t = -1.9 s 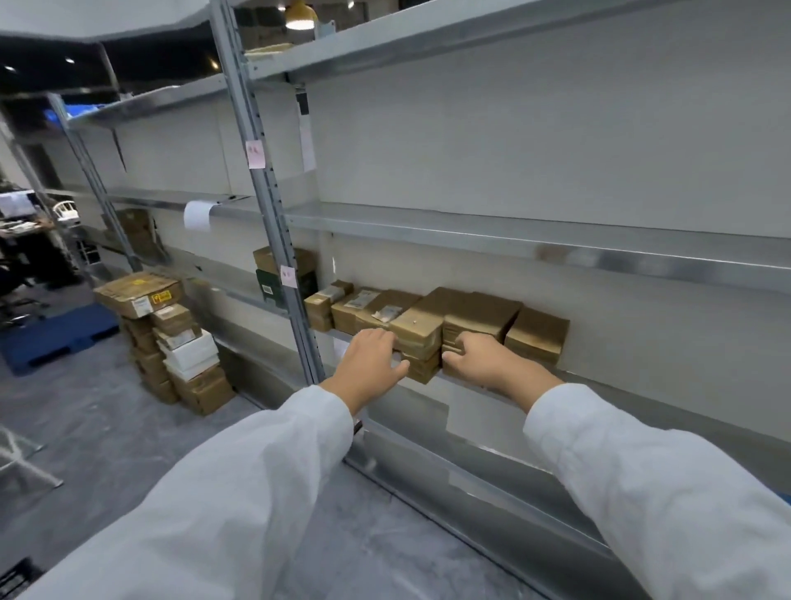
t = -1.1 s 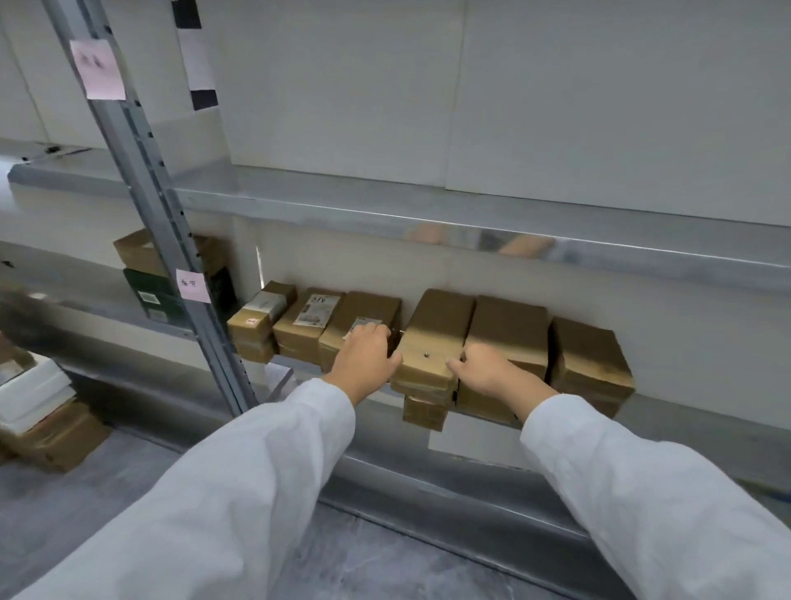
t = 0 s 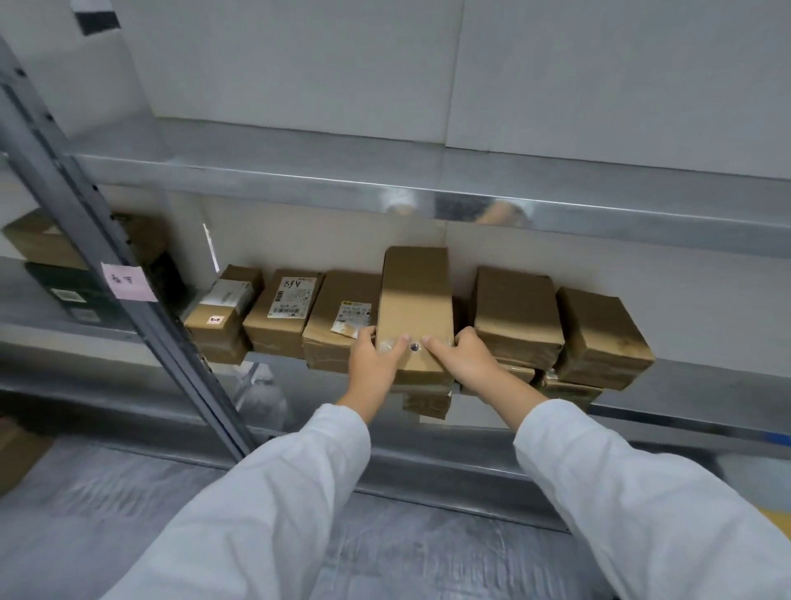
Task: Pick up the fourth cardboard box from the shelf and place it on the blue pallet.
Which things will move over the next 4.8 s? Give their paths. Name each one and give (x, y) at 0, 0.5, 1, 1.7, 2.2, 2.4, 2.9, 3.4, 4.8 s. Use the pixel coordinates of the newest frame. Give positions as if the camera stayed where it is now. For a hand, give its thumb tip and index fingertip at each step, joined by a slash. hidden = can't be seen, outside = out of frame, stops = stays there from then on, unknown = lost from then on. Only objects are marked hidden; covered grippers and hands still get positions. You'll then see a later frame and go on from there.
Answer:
long cardboard box with barcode label: (414, 310) (471, 414) (584, 553) (684, 591) (681, 592) (682, 593) outside outside outside
left hand: (407, 335)/(384, 328) (454, 469)/(409, 427) outside/(485, 553) outside/(649, 586) outside outside outside outside outside
right hand: (424, 337)/(454, 336) (495, 460)/(489, 437) outside/(612, 539) (734, 588)/(632, 560) outside/(701, 546) outside/(705, 550) outside outside outside

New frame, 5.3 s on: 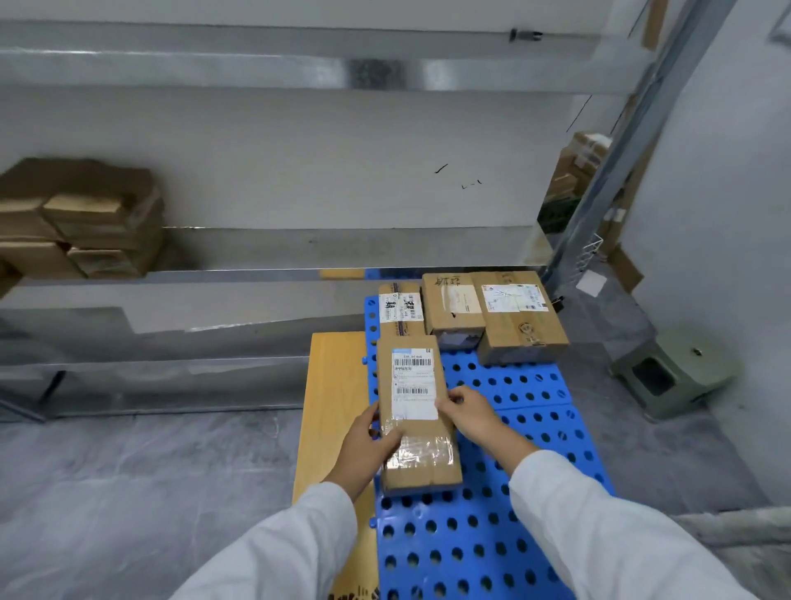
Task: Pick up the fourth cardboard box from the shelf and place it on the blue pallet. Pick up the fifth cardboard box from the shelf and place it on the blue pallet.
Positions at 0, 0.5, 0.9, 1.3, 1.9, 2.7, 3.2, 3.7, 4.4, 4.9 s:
wide cardboard box with scribbled label: (35, 198) (35, 198) (35, 198) (35, 198) (35, 198) (35, 198) (35, 198) (34, 196) outside outside
left hand: (405, 427)/(396, 401) (324, 376)/(299, 344) (153, 385)/(118, 335) outside outside outside outside (1, 187)/(15, 194) outside outside
right hand: (437, 396)/(442, 396) (351, 327)/(358, 314) (194, 333)/(221, 296) outside outside outside (6, 188)/(38, 197) (28, 179)/(81, 163) outside/(18, 170) outside

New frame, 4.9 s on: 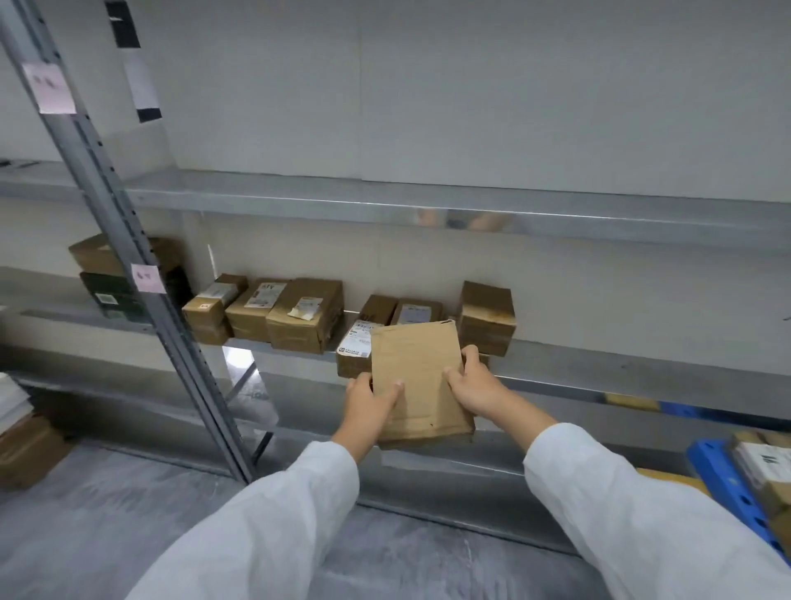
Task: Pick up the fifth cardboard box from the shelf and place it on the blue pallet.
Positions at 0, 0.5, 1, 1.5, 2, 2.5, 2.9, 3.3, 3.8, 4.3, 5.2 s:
wide cardboard box with scribbled label: (419, 380) (407, 403) (420, 420) (407, 400) (433, 398) (480, 409) (615, 479) outside outside outside outside
left hand: (401, 379)/(384, 378) (374, 398)/(364, 392) (418, 399)/(379, 402) (389, 382)/(385, 386) (373, 405)/(368, 379) (449, 397)/(443, 382) (578, 457)/(572, 443) outside outside outside outside
right hand: (445, 364)/(455, 356) (445, 388)/(457, 363) (444, 391)/(448, 369) (423, 387)/(413, 420) (470, 370)/(472, 375) (507, 408)/(511, 404) (651, 489)/(662, 485) outside outside outside outside

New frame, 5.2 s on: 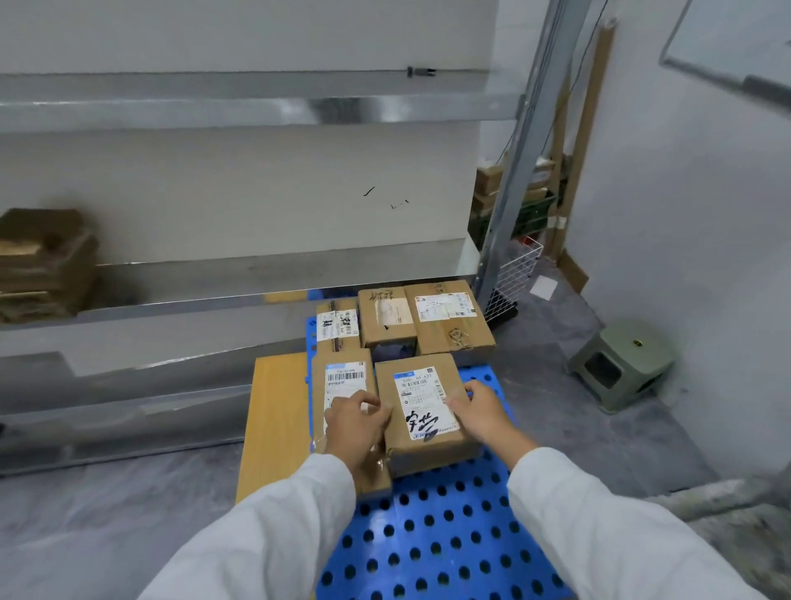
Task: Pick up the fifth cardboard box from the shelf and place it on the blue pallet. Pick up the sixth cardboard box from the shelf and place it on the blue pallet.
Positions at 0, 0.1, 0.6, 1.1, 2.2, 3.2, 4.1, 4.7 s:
wide cardboard box with scribbled label: (425, 409) (426, 410) (420, 407) (400, 393) stops
left hand: (389, 405)/(383, 406) (390, 405)/(384, 403) (383, 412)/(377, 404) (360, 408)/(350, 390) outside outside outside/(10, 235) outside
right hand: (449, 395)/(456, 391) (449, 397)/(455, 393) (443, 403)/(452, 398) (395, 367)/(400, 348) outside outside/(6, 253) (25, 222)/(50, 235) (6, 209)/(58, 234)

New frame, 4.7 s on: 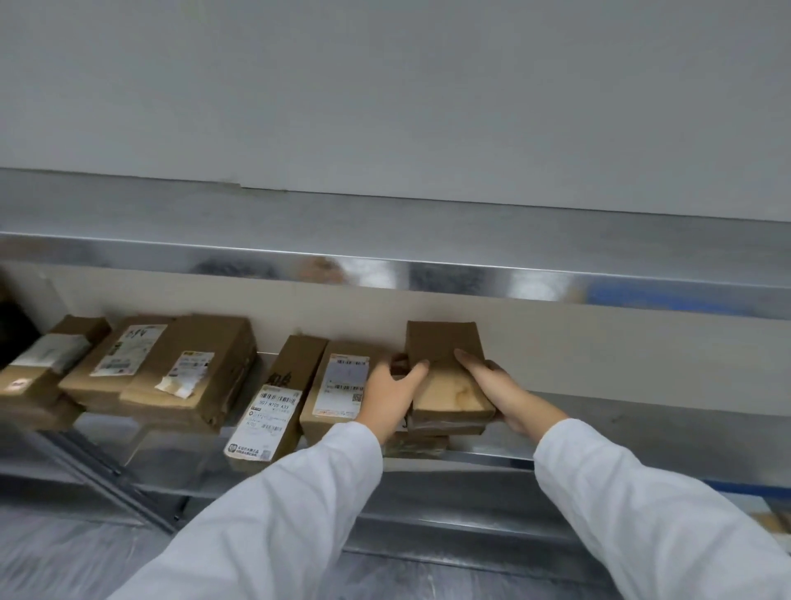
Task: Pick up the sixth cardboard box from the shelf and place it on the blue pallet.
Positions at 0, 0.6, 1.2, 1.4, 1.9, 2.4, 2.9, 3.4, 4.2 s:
small cardboard box with white label: (447, 375) (501, 564) outside outside outside outside outside outside hidden
left hand: (427, 359)/(414, 355) outside/(444, 560) outside outside outside outside outside outside unknown
right hand: (455, 346)/(461, 365) (521, 546)/(522, 526) outside outside outside outside outside outside unknown

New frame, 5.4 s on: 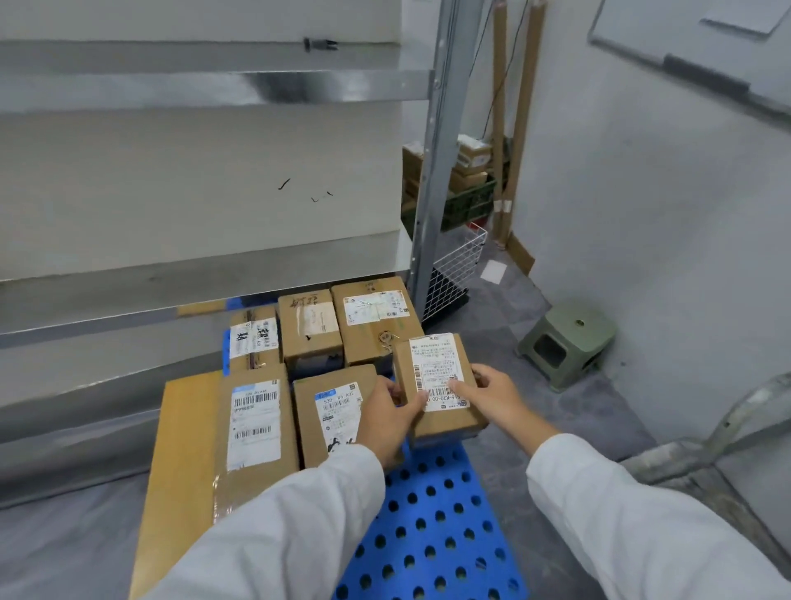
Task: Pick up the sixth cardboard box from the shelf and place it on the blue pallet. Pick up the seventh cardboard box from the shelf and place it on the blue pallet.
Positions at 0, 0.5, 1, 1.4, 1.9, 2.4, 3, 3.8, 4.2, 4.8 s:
small cardboard box with white label: (439, 386) (410, 400) (411, 406) (411, 406) hidden hidden hidden hidden hidden hidden
left hand: (426, 394)/(408, 392) (401, 402)/(380, 397) (374, 390)/(360, 382) (119, 413)/(70, 396) unknown
right hand: (449, 382)/(457, 369) (426, 400)/(433, 385) (403, 355)/(404, 344) (160, 381)/(173, 359) outside unknown

